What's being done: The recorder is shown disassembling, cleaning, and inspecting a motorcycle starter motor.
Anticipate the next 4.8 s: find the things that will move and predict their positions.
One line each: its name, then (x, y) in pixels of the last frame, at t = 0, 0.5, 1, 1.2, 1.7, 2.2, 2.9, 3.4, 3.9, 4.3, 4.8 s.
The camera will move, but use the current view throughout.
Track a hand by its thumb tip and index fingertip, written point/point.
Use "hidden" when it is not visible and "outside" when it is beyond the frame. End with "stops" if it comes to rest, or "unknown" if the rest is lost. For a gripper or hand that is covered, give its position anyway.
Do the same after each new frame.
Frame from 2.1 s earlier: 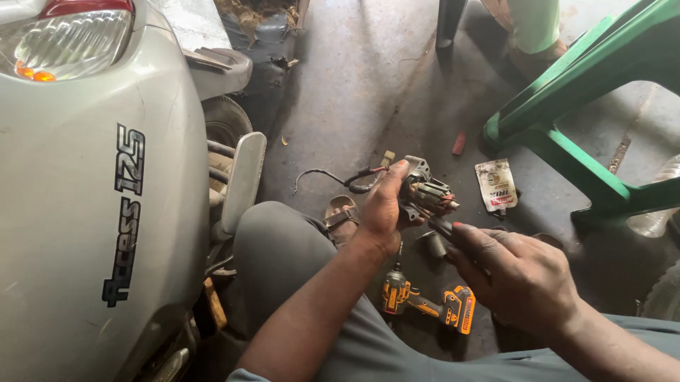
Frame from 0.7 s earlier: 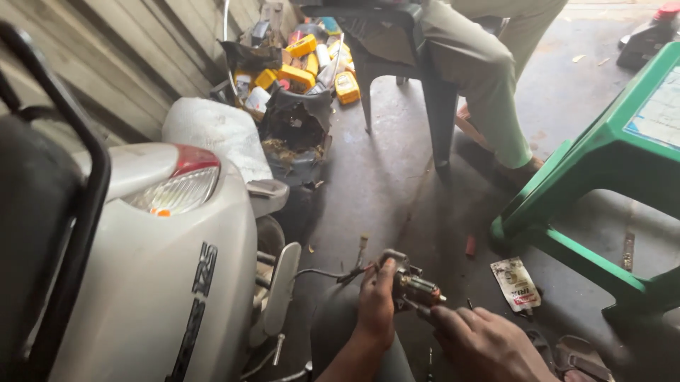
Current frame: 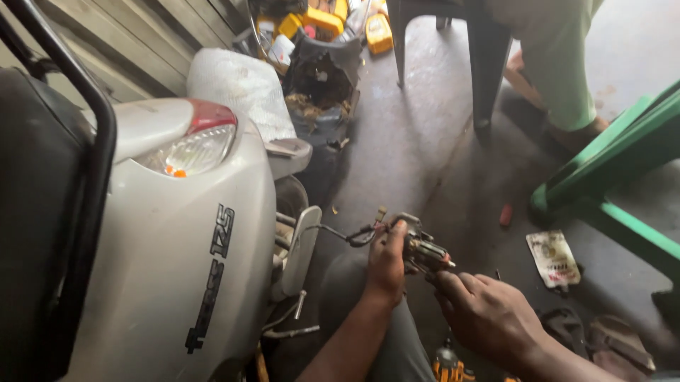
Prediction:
opened starter motor with wires: (418, 249) (415, 243) (420, 242) (420, 241) (419, 240) (422, 241) (430, 242) (430, 242) (430, 240) (429, 243) (423, 232)
dark-handled pliers: (436, 279) (433, 269) (441, 270) (445, 274) (449, 274) (450, 272) (455, 277) (453, 274) (450, 273) (449, 274) (455, 269)
left hand: (398, 222)/(413, 227) (396, 217)/(409, 222) (399, 217)/(406, 218) (401, 216)/(412, 219) (399, 215)/(415, 217) (399, 219)/(410, 218) (412, 219)/(421, 216) (413, 219)/(423, 215) (413, 216)/(422, 214) (414, 217)/(426, 215) (398, 213)/(411, 211)
right hand: (444, 297)/(436, 277) (436, 284)/(440, 276) (441, 282)/(448, 271) (442, 286)/(449, 273) (455, 291)/(455, 256) (444, 276)/(458, 279) (445, 279)/(453, 280) (445, 283)/(457, 283) (448, 285)/(462, 281) (450, 288)/(463, 281) (451, 285)/(457, 256)

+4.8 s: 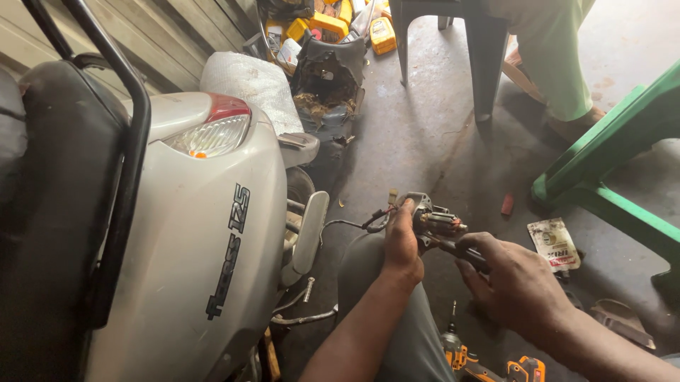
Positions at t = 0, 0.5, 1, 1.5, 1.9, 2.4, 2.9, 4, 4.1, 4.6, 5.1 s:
opened starter motor with wires: (429, 220) (424, 223) (420, 227) (423, 222) (426, 220) (428, 216) (427, 218) (436, 233) stops
left hand: (405, 201)/(418, 199) (402, 202)/(417, 201) (399, 208)/(417, 209) (400, 203)/(420, 205) (401, 203)/(412, 195) (401, 198)/(425, 199) (402, 198)/(433, 201) (414, 209)/(427, 210) stops
right hand: (457, 268)/(462, 239) (455, 255)/(466, 236) (450, 266)/(454, 249) (459, 260)/(478, 239) (458, 253)/(464, 239) (451, 252)/(466, 235) (454, 252)/(464, 236) (463, 276)/(478, 255) (461, 275)/(477, 253) (467, 284)/(476, 259) (460, 273)/(474, 264)

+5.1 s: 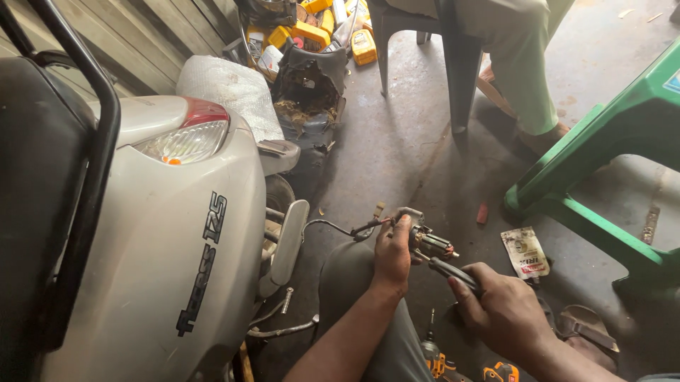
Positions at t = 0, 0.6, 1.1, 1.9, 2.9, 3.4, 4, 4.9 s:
dark-handled pliers: (452, 272) (449, 271) (441, 272) (456, 281) (446, 285) (446, 287) (450, 288) (444, 289)
left hand: (403, 216)/(416, 220) (393, 215)/(399, 205) (394, 215)/(406, 211) (397, 225)/(416, 222) (401, 225)/(410, 210) (404, 222)/(411, 207) stops
right hand: (449, 282)/(462, 273) (459, 302)/(475, 295) (463, 292)/(464, 278) (475, 310)/(481, 299) (458, 305)/(467, 292) (456, 304)/(469, 300) (454, 306)/(463, 289) (459, 314)/(462, 286)

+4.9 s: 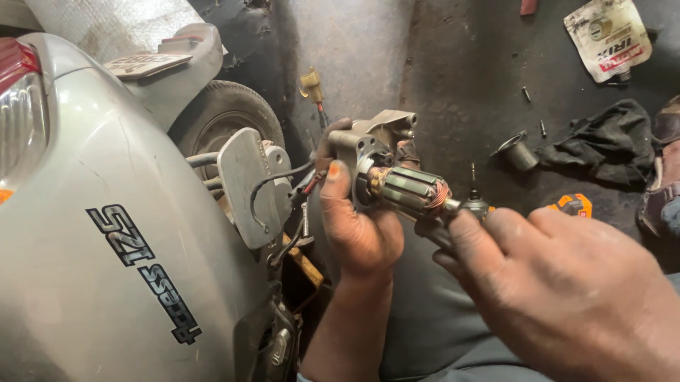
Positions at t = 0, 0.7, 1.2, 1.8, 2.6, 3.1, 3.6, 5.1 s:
opened starter motor with wires: (390, 176) (389, 184) (388, 173) (404, 170) (405, 191) (406, 203) (396, 221) (400, 213)
dark-handled pliers: (438, 235) (446, 243) (447, 239) (445, 194) (451, 209) (438, 206) (429, 224) (436, 242)
left hand: (333, 168)/(345, 123) (331, 177)/(343, 128) (371, 179)/(361, 147) (361, 156)/(375, 131) (363, 174)/(380, 161) (368, 185)/(380, 166) (359, 200)/(377, 193) (366, 192)/(376, 176)
right hand: (465, 271)/(465, 223) (456, 269)/(460, 233) (442, 258)/(463, 247) (464, 203)/(456, 176) (467, 224)/(447, 187) (463, 231)/(436, 203) (452, 252)/(436, 230) (440, 257)/(434, 243)

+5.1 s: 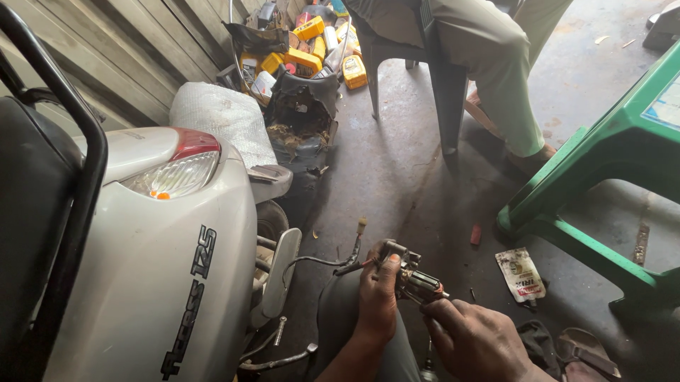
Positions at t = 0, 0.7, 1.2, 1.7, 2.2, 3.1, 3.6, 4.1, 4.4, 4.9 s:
opened starter motor with wires: (410, 279) (412, 277) (415, 276) (410, 278) (415, 274) (419, 279) (454, 254) (466, 263) (468, 259) (454, 272)
dark-handled pliers: (428, 309) (443, 318) (449, 319) (444, 315) (446, 316) (470, 279) (499, 256) (513, 262) (515, 256) (498, 274)
left hand: (393, 257)/(400, 251) (396, 257)/(404, 250) (398, 258)/(405, 246) (393, 258)/(401, 245) (397, 257)/(401, 238) (394, 255)/(412, 239) (419, 230)/(446, 215) (426, 239)/(469, 230) (424, 240)/(451, 232) (412, 245)/(461, 245)
right hand: (429, 323)/(428, 308) (429, 320)/(431, 312) (435, 322)/(436, 304) (434, 323)/(434, 303) (445, 331)/(448, 299) (442, 300)/(461, 271) (476, 297)/(481, 222) (497, 307)/(505, 219) (495, 316)/(512, 210) (468, 327)/(490, 218)

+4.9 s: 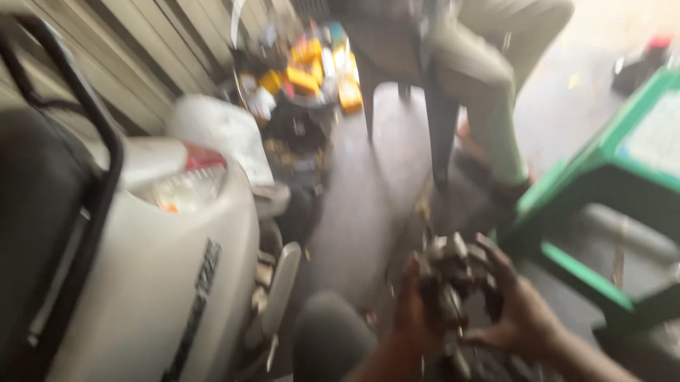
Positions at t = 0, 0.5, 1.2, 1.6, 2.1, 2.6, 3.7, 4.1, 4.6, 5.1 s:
opened starter motor with wires: (447, 284) (457, 287) (473, 274) (462, 295) (458, 301) (438, 285) (430, 274) (429, 271) (437, 272) (436, 262)
dark-handled pliers: (489, 286) (490, 295) (512, 284) (486, 290) (486, 299) (499, 280) (496, 280) (495, 278) (481, 292) (482, 282)
left hand: (407, 259)/(453, 259) (412, 264)/(459, 259) (404, 258)/(419, 260) (427, 264)/(452, 260) (435, 266)/(455, 263) (404, 253)/(430, 255) (391, 250)/(418, 250) (390, 249)/(416, 248) (398, 248)/(419, 244) (390, 238)/(415, 233)
right hand: (462, 338)/(480, 233) (458, 344)/(467, 244) (500, 314)/(493, 237) (465, 332)/(476, 241) (472, 355)/(464, 255) (472, 319)/(475, 239) (481, 291)/(476, 256) (481, 289)/(477, 256) (456, 313)/(461, 267) (464, 305)/(467, 259)

